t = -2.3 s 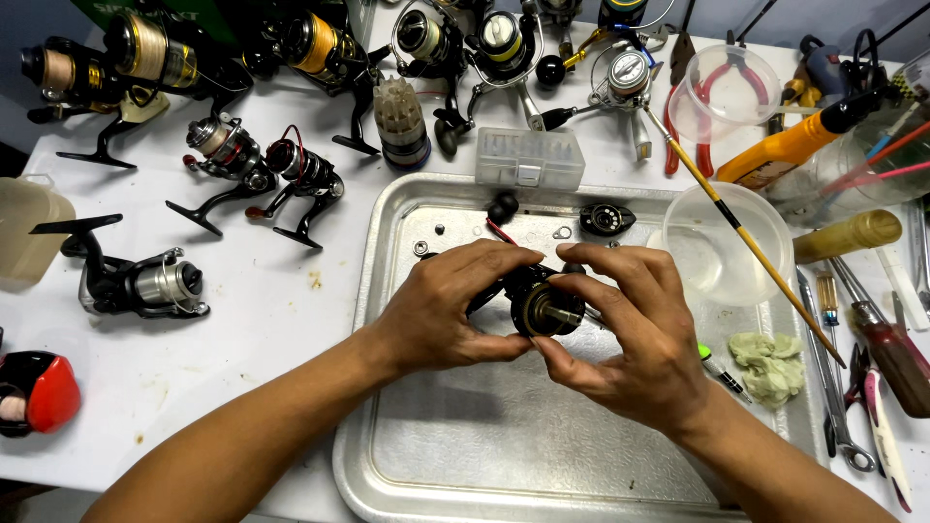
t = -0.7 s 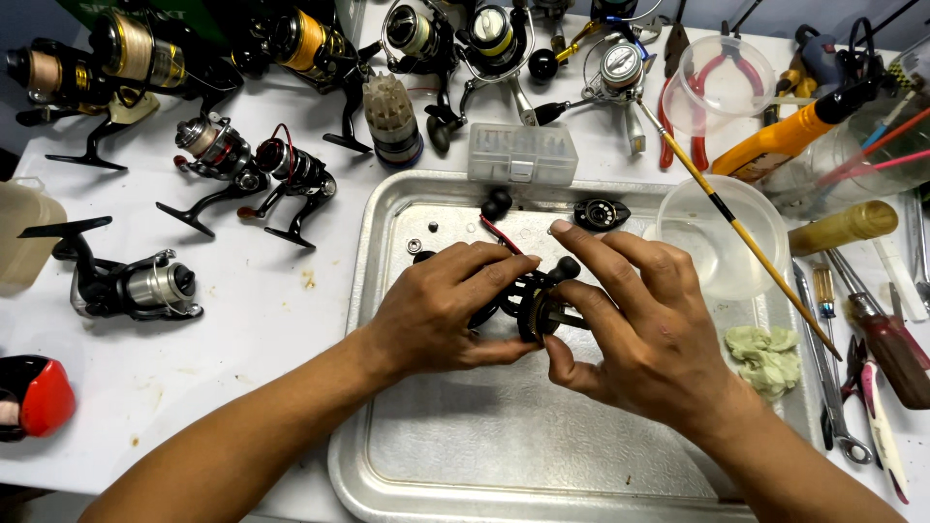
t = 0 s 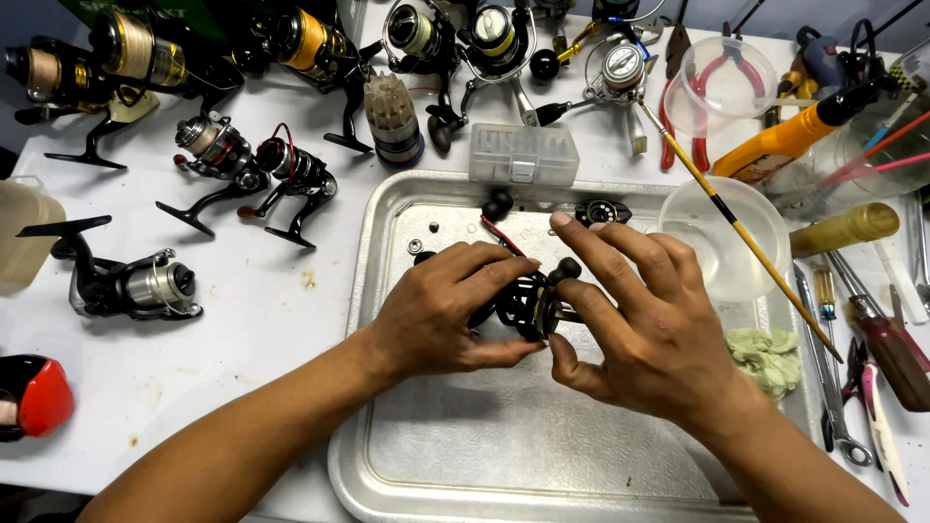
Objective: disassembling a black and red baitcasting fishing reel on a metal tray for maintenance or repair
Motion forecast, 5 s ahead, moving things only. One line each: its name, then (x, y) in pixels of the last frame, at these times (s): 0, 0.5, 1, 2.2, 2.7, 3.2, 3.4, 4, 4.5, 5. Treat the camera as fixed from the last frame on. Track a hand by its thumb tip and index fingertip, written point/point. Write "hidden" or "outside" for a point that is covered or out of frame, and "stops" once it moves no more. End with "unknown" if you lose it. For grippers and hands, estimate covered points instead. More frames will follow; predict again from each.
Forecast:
black baitcasting reel body: (523, 302) (523, 296) (512, 277) (516, 299) (516, 299) (514, 296) (502, 272) (501, 276) stops
black reel side cover: (481, 312) (478, 307) (456, 280) (443, 285) (441, 284) (438, 281) (427, 267) stops
small brass drag plate: (551, 312) (570, 309) (649, 280) (621, 305) (618, 314) (608, 311) (568, 312) hidden hidden hidden
large brass main gear: (541, 309) (543, 304) (530, 284) (511, 294) (508, 291) (505, 285) (490, 258) (491, 265) stops
left hand: (542, 341)/(536, 262) (539, 333)/(531, 253) (522, 318)/(512, 232) (504, 333)/(508, 247) (501, 332)/(508, 246) (500, 324)/(504, 241) (480, 302)/(491, 220) (492, 309)/(496, 215) stops
right hand: (550, 331)/(567, 286) (569, 322)/(587, 288) (662, 301)/(648, 261) (650, 321)/(607, 292) (647, 325)/(601, 304) (636, 319)/(592, 303) (578, 328)/(561, 298) (517, 331)/(531, 319) (504, 333)/(516, 315) (502, 338)/(512, 320)

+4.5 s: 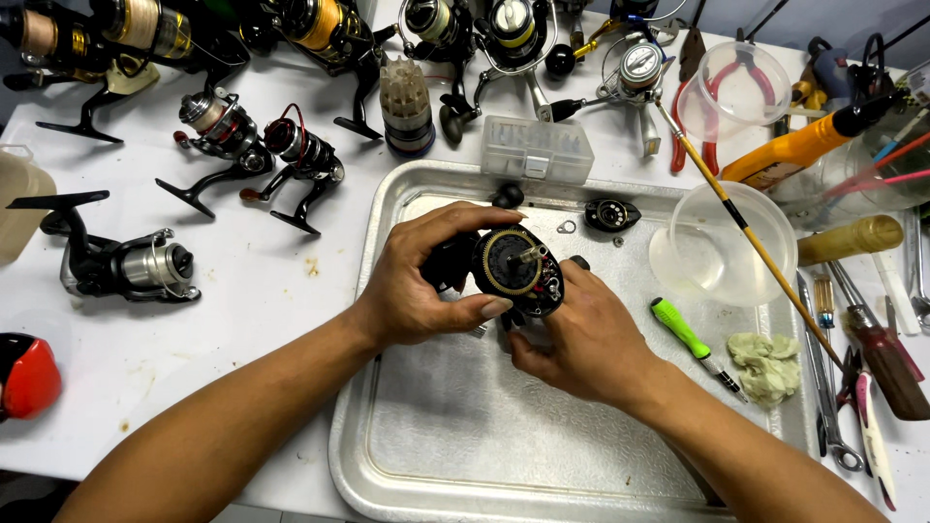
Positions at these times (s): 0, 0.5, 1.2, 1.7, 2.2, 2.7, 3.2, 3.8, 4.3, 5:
black baitcasting reel body: (523, 273) (522, 275) (525, 281) (544, 301) (546, 307) (544, 306) (538, 300) (545, 295) (544, 302) (543, 274)
black reel side cover: (448, 263) (447, 265) (450, 268) (475, 288) (480, 292) (479, 294) (478, 289) (475, 284) (473, 287) (469, 271)
large brass main gear: (513, 261) (512, 264) (516, 271) (550, 302) (552, 310) (555, 309) (585, 309) (692, 230) (660, 245) (635, 249)
silver toothed ratchet wheel: hidden hidden hidden hidden hidden hidden hidden (690, 228) (660, 243) hidden
left hand: (512, 308)/(518, 214) (510, 309)/(516, 214) (512, 315)/(523, 218) (529, 342)/(547, 248) (526, 352)/(550, 257) (529, 347)/(553, 258) (531, 342)/(552, 251) (530, 336)/(544, 247) (526, 343)/(546, 250) (530, 318)/(531, 225)
right hand: (511, 330)/(525, 312) (510, 334)/(520, 317) (538, 309)/(541, 303) (548, 350)/(565, 262) (547, 347)/(560, 270) (545, 341)/(564, 270) (576, 341)/(600, 271) (736, 252)/(649, 220) (707, 256)/(617, 243) (669, 261)/(621, 242)

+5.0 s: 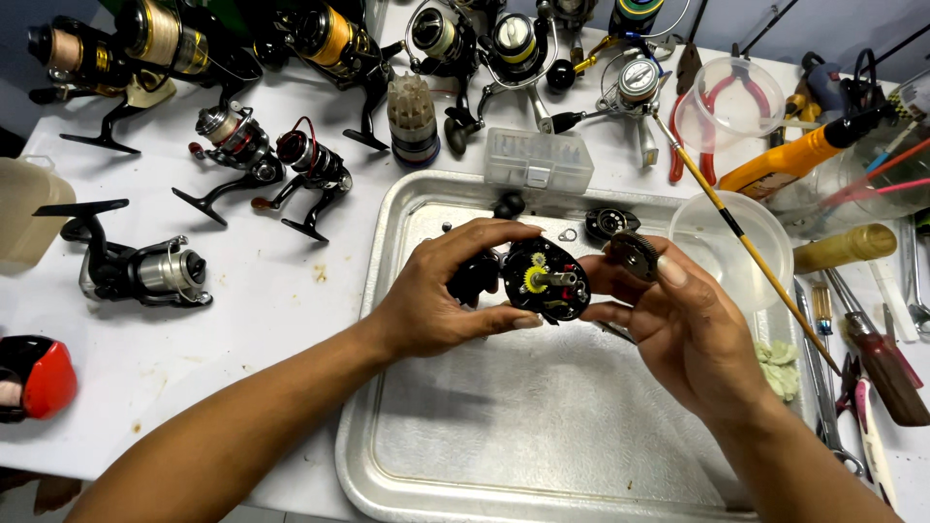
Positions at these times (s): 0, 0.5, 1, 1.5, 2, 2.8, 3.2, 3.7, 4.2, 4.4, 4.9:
black baitcasting reel body: (545, 280) (581, 309) (590, 349) stops
black reel side cover: (474, 278) (524, 305) (525, 296) (526, 286) (482, 251) (479, 196) (528, 202) (466, 188) (466, 208) stops
large brass main gear: (634, 257) (645, 267) (632, 310) (637, 290) (645, 256) (654, 261) (667, 256) (665, 257) (657, 262) stops
left hand: (533, 322)/(534, 233) (575, 352)/(576, 270) (579, 390)/(593, 317) (566, 301)/(574, 275) (461, 201)/(506, 213) (449, 172)/(483, 124) (544, 200)/(539, 169) (479, 213)/(461, 176) (478, 231)/(463, 187) (473, 230)/(462, 181) (475, 213)/(466, 179)
right hand: (666, 268)/(620, 250) (671, 279)/(643, 267) (643, 325)/(630, 308) (647, 306)/(636, 287) (666, 269)/(639, 257) (674, 280)/(648, 258) (693, 277)/(659, 255) (691, 275)/(657, 253) (684, 278)/(645, 257) (692, 275)/(644, 263) (704, 267)/(631, 261)

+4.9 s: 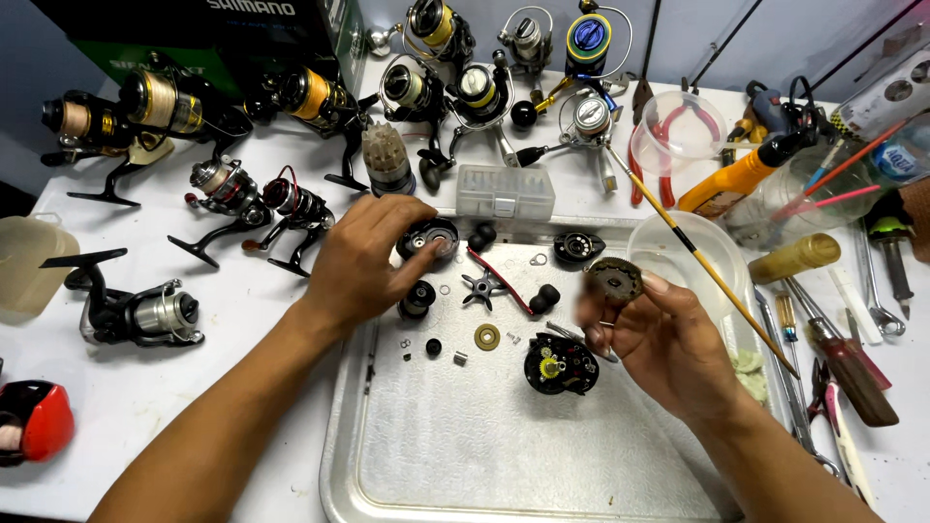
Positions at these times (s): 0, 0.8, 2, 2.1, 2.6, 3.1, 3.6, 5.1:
large brass main gear: (615, 280) (590, 316) (545, 325) (541, 330) (541, 330) (537, 324) (538, 332) (541, 306)
silver toothed ratchet wheel: (616, 280) (590, 316) (545, 323) (541, 329) (541, 330) (544, 324) (544, 332) (565, 303)
left hand: (443, 244)/(433, 213) (578, 343)/(601, 282) (553, 367)/(542, 300) (553, 368)/(541, 304) (550, 368)/(543, 303) (558, 351)/(537, 304) (555, 352)/(538, 318) (562, 333)/(548, 280)
right hand: (651, 280)/(588, 280) (624, 310)/(592, 326) (571, 345)/(574, 299) (572, 348)/(569, 304) (570, 337)/(572, 337) (551, 348)/(558, 315) (548, 350)/(553, 318) (577, 310)/(552, 302)

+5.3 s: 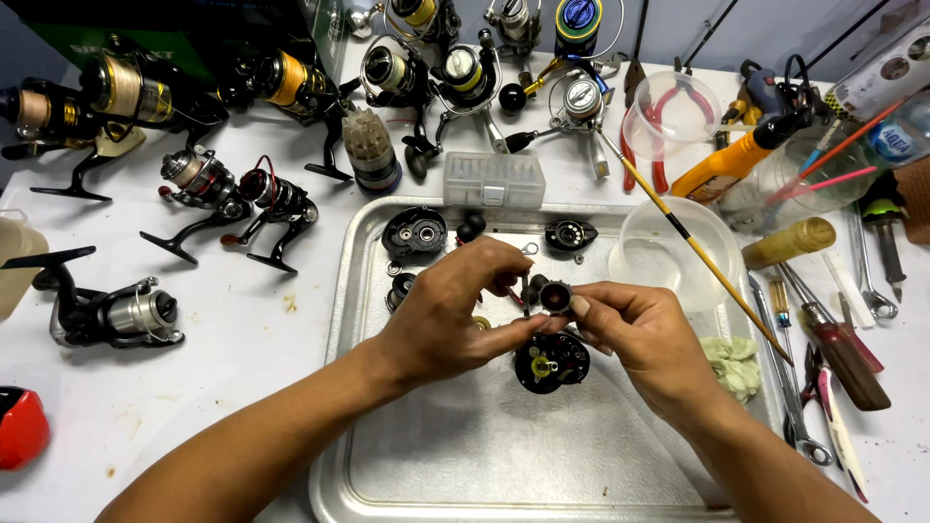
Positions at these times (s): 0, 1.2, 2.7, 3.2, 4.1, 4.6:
large brass main gear: (526, 292) (526, 284) (493, 254) (502, 270) (517, 370) (471, 255)
silver toothed ratchet wheel: (555, 298) (556, 307) (581, 275) (571, 283) (576, 329) (572, 297)
thin black drag washer: (555, 298) (556, 306) (533, 278) (534, 284) (540, 331) (515, 267)
left hand: (546, 318)/(532, 265) (540, 318)/(522, 256) (509, 278)/(486, 224) (517, 289)/(498, 239) (522, 389)/(525, 413) (500, 275)/(459, 226)
right hand: (572, 304)/(549, 297) (574, 310)/(563, 307) (598, 280)/(593, 281) (588, 287)/(581, 291) (606, 333)/(595, 335) (592, 301)/(589, 304)

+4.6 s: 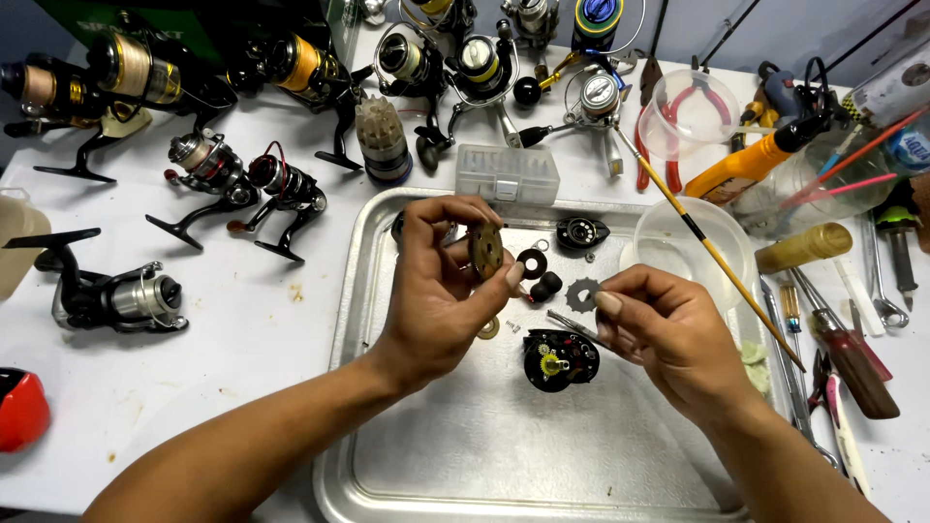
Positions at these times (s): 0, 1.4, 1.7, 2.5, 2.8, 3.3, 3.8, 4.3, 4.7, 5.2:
large brass main gear: (487, 250) (518, 272) (510, 270) (486, 263) (446, 222) (436, 216) (437, 213) (436, 212) (448, 225) (454, 230)
silver toothed ratchet wheel: (584, 295) (577, 321) (593, 290) (582, 287) (538, 300) (459, 313) (450, 317) stops
thin black drag washer: (532, 263) (558, 302) (554, 300) (569, 293) (524, 309) (501, 316) (480, 322) (459, 327) stops
left hand: (515, 271)/(476, 220) (541, 302)/(519, 246) (537, 295)/(516, 245) (524, 276)/(506, 231) (483, 222)/(458, 188) (467, 210)/(449, 178) (466, 208)/(447, 177) (463, 206)/(445, 172) (453, 191)/(452, 175) (441, 181)/(459, 178)
right hand: (605, 301)/(601, 303) (596, 334)/(593, 320) (615, 301)/(614, 297) (601, 293)/(605, 294) (551, 302)/(553, 301) (465, 310)/(472, 310) (464, 308)/(473, 315) (458, 302)/(463, 299) (473, 301)/(487, 290) (525, 292)/(522, 274)

